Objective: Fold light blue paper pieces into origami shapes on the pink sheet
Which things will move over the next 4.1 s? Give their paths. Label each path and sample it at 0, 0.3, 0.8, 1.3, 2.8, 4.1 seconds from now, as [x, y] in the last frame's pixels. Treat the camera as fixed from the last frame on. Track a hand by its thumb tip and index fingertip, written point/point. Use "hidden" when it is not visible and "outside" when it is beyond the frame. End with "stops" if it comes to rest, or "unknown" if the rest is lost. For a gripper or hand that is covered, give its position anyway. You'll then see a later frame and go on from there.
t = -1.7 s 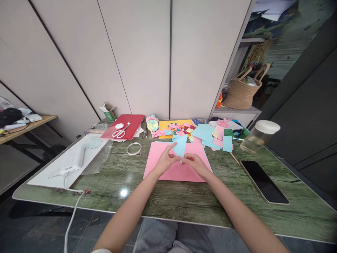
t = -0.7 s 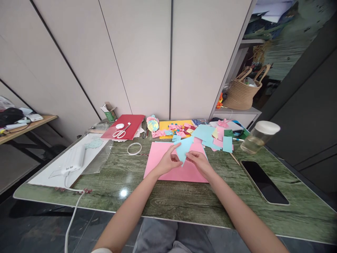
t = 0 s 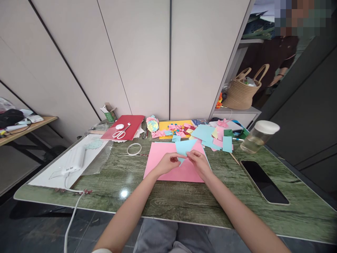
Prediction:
light blue folded paper: [184, 148] [182, 149] [183, 151] [183, 152] [190, 147] [176, 158]
left hand: [180, 163]/[186, 157] [183, 162]/[185, 158] [184, 162]/[185, 161] [183, 163]/[186, 152] [182, 161]/[180, 159] [178, 156]/[178, 148]
right hand: [189, 153]/[190, 156] [186, 155]/[188, 158] [194, 149]/[195, 152] [196, 147]/[195, 152] [206, 144]/[206, 145] [186, 158]/[182, 157]

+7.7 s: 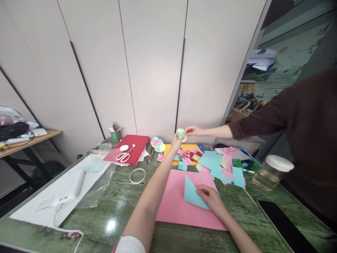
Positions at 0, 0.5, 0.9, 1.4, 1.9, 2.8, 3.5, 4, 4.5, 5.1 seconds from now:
light blue folded paper: [193, 195] [199, 187] [196, 181] [200, 179] [199, 180] [192, 196] [181, 178] [194, 191] [180, 177] [194, 188]
right hand: [198, 190]/[198, 194] [203, 185]/[202, 187] [202, 188]/[201, 191] [207, 185]/[207, 189] [216, 180]/[215, 183] [200, 195]/[199, 197] [200, 194]/[198, 195] [200, 192]/[201, 195] [198, 194]/[197, 195] [202, 190]/[202, 191]

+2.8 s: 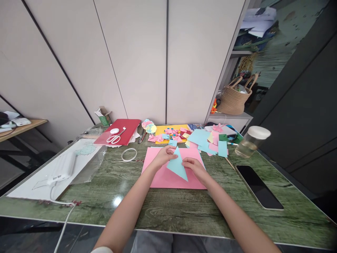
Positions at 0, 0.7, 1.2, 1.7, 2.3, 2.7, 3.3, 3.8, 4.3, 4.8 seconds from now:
light blue folded paper: [177, 166] [168, 152] [178, 162] [167, 152] [179, 159] [180, 167] [157, 147] [173, 159] [173, 156] [179, 157]
left hand: [177, 157]/[177, 150] [165, 144]/[164, 138] [178, 151]/[176, 145] [164, 144]/[162, 139] [172, 147]/[177, 151] [182, 158]/[181, 160] [158, 140]/[158, 139] [174, 150]/[174, 151] [174, 149]/[176, 149] [180, 157]/[181, 148]
right hand: [183, 164]/[183, 166] [184, 163]/[182, 164] [184, 162]/[185, 164] [182, 164]/[182, 165] [186, 160]/[186, 161] [184, 162]/[185, 165] [185, 163]/[185, 166] [181, 165]/[179, 157] [183, 162]/[180, 158] [192, 155]/[189, 157]

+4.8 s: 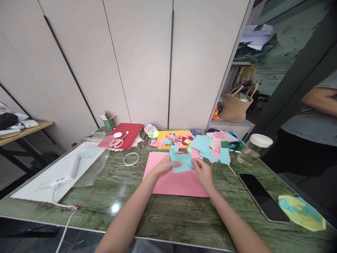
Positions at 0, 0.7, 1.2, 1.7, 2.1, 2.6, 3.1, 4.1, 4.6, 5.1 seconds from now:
light blue folded paper: [182, 162] [180, 160] [184, 163] [186, 164] [186, 166] [191, 171] [189, 164] [190, 170] stops
left hand: [182, 163]/[183, 154] [177, 159]/[179, 157] [182, 168]/[188, 164] [186, 172]/[187, 157] [187, 172]/[189, 156] [194, 176]/[197, 169] [193, 169]/[193, 156] stops
right hand: [194, 161]/[191, 163] [191, 168]/[185, 165] [191, 162]/[194, 166] [190, 164]/[191, 155] [196, 160]/[196, 153] [198, 160]/[199, 153] [196, 161]/[196, 161] [197, 160]/[198, 163] stops

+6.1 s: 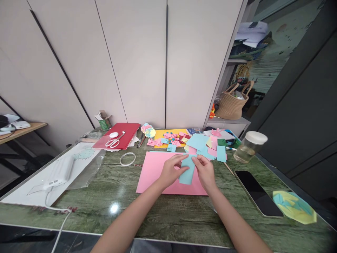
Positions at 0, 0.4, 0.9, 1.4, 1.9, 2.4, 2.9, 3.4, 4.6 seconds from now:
light blue folded paper: [187, 170] [188, 170] [187, 168] [185, 165] [184, 163] [186, 167] [187, 167] [187, 167] [185, 163]
left hand: [188, 168]/[189, 155] [189, 169]/[189, 155] [188, 167]/[186, 152] [185, 163]/[183, 150] [183, 163]/[181, 149] [186, 165]/[186, 154] [187, 165]/[186, 154] [187, 166]/[187, 155] [183, 163]/[184, 151]

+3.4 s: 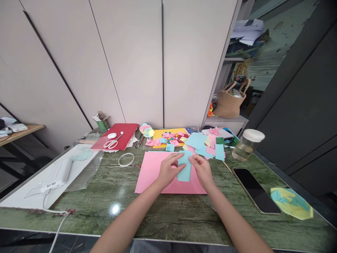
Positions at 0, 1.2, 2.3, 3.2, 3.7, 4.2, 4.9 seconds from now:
light blue folded paper: [184, 167] [182, 162] [182, 163] [181, 162] [177, 173] [176, 174] [174, 174]
left hand: [184, 166]/[184, 154] [180, 162]/[181, 151] [178, 159]/[178, 154] [178, 159]/[177, 156] [171, 170]/[175, 165] [172, 172]/[177, 171] [170, 183]/[176, 170]
right hand: [190, 158]/[190, 162] [192, 157]/[192, 157] [194, 158]/[193, 156] [193, 158]/[193, 157] [185, 167]/[183, 167] [183, 168]/[182, 166] [175, 178]/[181, 171]

